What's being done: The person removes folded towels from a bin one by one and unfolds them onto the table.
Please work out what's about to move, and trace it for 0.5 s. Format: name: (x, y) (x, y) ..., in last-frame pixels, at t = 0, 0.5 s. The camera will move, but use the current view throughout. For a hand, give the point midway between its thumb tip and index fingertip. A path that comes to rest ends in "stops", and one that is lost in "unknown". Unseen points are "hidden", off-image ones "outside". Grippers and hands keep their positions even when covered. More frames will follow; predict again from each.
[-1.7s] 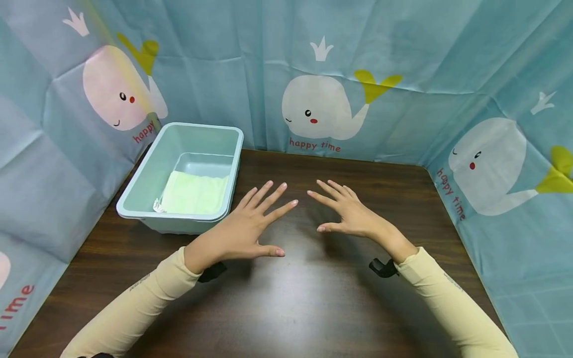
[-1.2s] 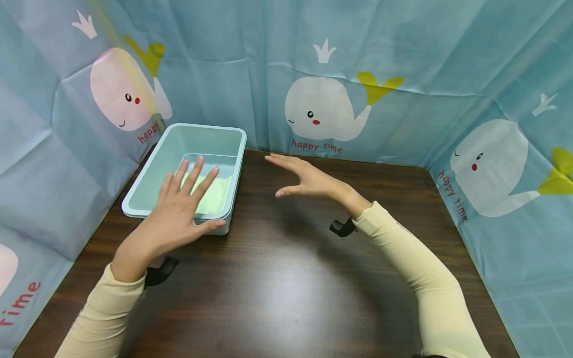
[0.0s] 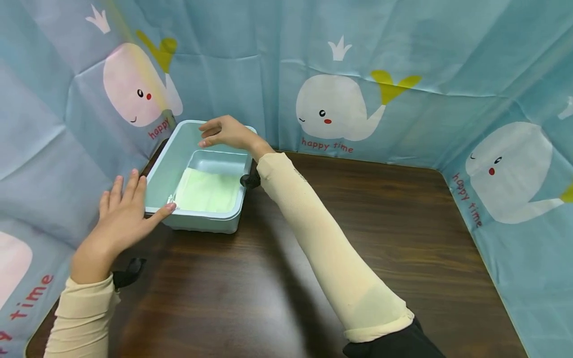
right hand: (191, 135) (180, 142)

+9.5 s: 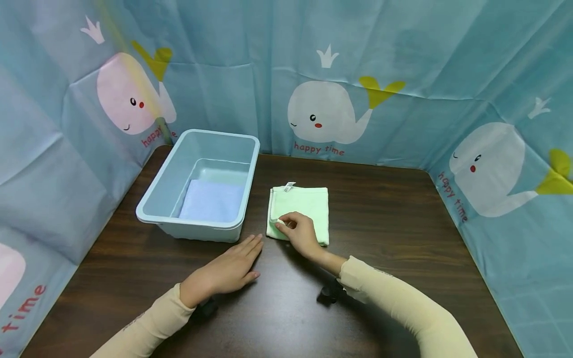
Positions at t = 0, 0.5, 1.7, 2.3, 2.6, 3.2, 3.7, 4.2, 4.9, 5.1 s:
light green towel: (300, 210) (300, 208) (307, 211) (320, 215) (319, 214) (319, 215) (316, 211) stops
left hand: (254, 260) (265, 255) (277, 252) unknown
right hand: (269, 225) (279, 217) (343, 204) (372, 224) (376, 232) (371, 226) (364, 202) (354, 196) (363, 203) (362, 205)

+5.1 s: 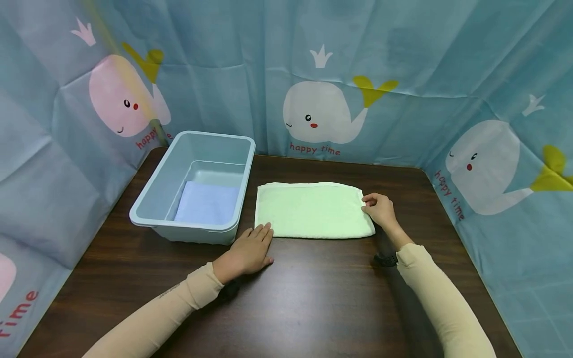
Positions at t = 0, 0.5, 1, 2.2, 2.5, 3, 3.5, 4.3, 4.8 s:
right hand: (358, 204) (359, 202) (359, 200) (350, 185) (351, 184) (351, 188) (352, 210) (356, 235) (362, 250)

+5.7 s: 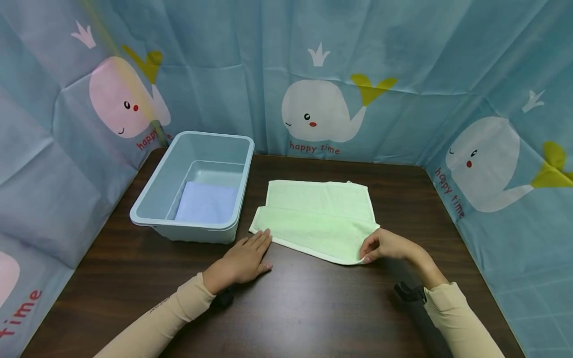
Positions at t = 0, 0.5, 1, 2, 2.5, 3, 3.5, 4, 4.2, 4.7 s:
right hand: (358, 263) (344, 213) (326, 194) (323, 198) (322, 191) (320, 187) (316, 185) (327, 185) (337, 192) (337, 195)

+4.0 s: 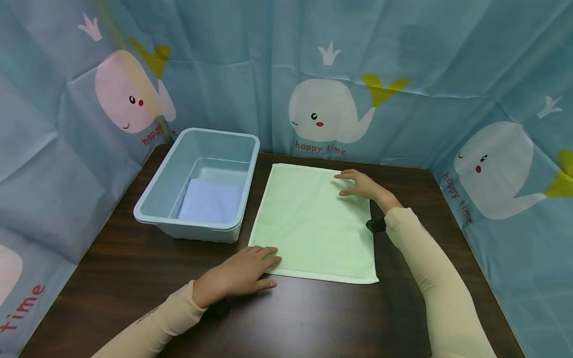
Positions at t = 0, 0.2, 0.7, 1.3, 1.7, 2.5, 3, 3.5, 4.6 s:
left hand: (271, 274) (279, 270) (281, 272) (277, 264) (276, 260) unknown
right hand: (332, 186) (342, 194) (342, 196) (335, 194) (337, 203) unknown

